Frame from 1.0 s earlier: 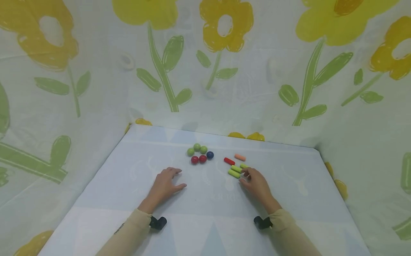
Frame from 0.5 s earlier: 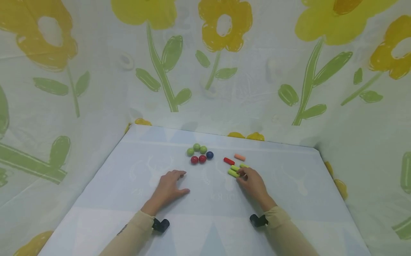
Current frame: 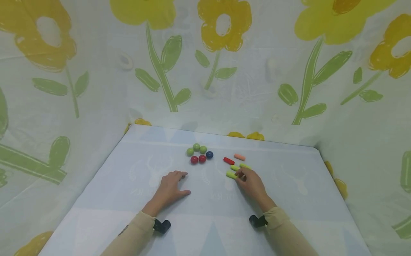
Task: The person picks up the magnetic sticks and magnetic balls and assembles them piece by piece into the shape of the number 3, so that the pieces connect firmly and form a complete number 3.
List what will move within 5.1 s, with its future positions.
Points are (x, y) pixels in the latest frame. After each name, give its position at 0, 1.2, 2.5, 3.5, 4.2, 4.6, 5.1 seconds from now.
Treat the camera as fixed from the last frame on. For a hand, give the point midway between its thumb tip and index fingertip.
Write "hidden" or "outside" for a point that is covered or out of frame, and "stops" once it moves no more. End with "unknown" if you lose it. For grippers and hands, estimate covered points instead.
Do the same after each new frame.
yellow-green magnetic stick: (232, 176) (219, 185) (207, 191) stops
left hand: (187, 184) (197, 186) (203, 191) stops
right hand: (235, 178) (222, 188) (211, 193) (210, 175) (205, 162) (202, 159) (200, 160)

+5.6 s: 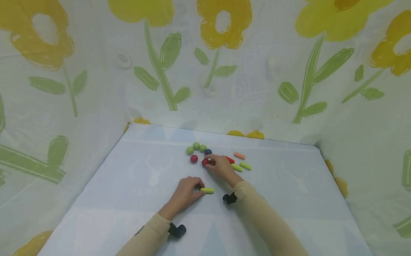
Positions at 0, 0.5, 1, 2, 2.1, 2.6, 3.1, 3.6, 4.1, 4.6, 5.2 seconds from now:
red magnetic ball: (205, 163) (211, 173) (217, 181) (219, 189) stops
red magnetic ball: (194, 159) (194, 159) (194, 159) (194, 159) (194, 159) (194, 159) (194, 159) (194, 158) (195, 159) (195, 167) (196, 180)
left hand: (203, 191) (203, 191) (203, 191) (204, 190) (204, 190) (200, 183) (190, 165) (192, 160) (194, 161) (194, 168) (195, 181)
right hand: (204, 163) (210, 173) (215, 183) (218, 190) stops

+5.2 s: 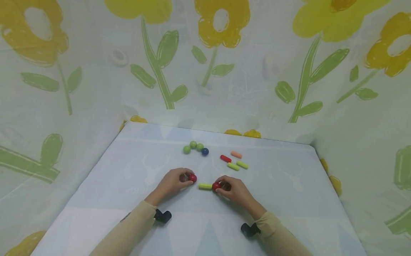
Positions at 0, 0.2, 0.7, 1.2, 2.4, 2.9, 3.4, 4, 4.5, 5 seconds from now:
yellow-green magnetic stick: (233, 166) (233, 166) (233, 166) (233, 166) (233, 166) (233, 166) (233, 165) (231, 168) (228, 177) (228, 175)
left hand: (192, 180) (192, 183) (193, 185) (193, 185) (212, 185) (215, 186) stops
right hand: (215, 188) (215, 189) (215, 188) (217, 188) (218, 187) (220, 184) (232, 166) (230, 169) (226, 179) (225, 177)

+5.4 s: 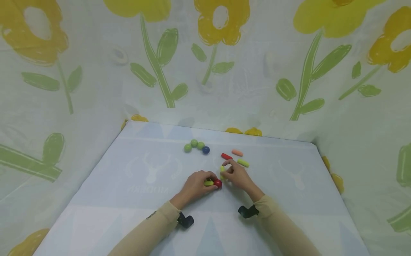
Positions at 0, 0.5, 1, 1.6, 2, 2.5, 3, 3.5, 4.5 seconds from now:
right hand: (221, 170) (217, 171) (217, 171) (218, 171) (218, 169) (221, 163) (216, 154) (209, 149) (208, 156)

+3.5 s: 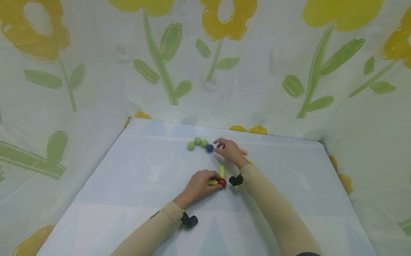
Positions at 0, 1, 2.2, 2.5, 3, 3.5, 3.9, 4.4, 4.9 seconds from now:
blue magnetic ball: (210, 148) (213, 153) (223, 161) stops
right hand: (212, 147) (212, 154) (223, 161) (222, 162) (222, 163) (222, 163) (223, 162) (229, 157) (229, 154)

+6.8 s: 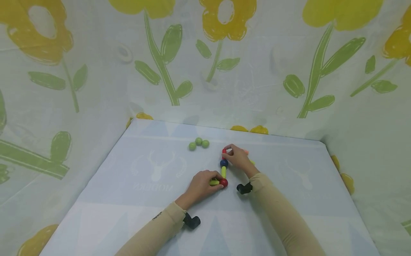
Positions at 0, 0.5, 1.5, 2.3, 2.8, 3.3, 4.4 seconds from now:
right hand: (222, 153) (223, 154) (222, 152) (213, 144) (208, 142) (205, 144) (208, 146)

